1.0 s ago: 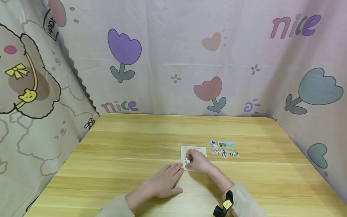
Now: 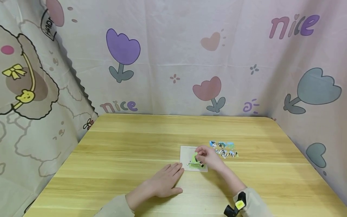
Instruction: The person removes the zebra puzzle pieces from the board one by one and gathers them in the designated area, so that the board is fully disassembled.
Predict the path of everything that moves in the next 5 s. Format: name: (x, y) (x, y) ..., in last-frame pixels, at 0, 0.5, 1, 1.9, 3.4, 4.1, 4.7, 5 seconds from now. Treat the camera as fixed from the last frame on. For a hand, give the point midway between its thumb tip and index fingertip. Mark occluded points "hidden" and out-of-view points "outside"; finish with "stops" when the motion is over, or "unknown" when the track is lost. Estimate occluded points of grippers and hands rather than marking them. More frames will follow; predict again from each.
green corner puzzle piece with a dark mark: (195, 159) (215, 161) stops
green edge puzzle piece with zebra legs: (192, 165) (192, 165) (192, 165) (192, 165) (193, 164) (215, 157) (228, 161) (226, 162)
right hand: (192, 156) (212, 160) (214, 162) (209, 158) (193, 165) (215, 158) (226, 162) (226, 163)

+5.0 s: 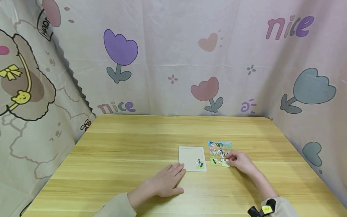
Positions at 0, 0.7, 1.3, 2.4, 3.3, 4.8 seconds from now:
green corner puzzle piece with zebra stripes: (200, 164) (200, 164) (199, 163) (202, 163) (230, 160) (236, 162)
right hand: (224, 162) (214, 154) (196, 164) (201, 161) (227, 159) (230, 164)

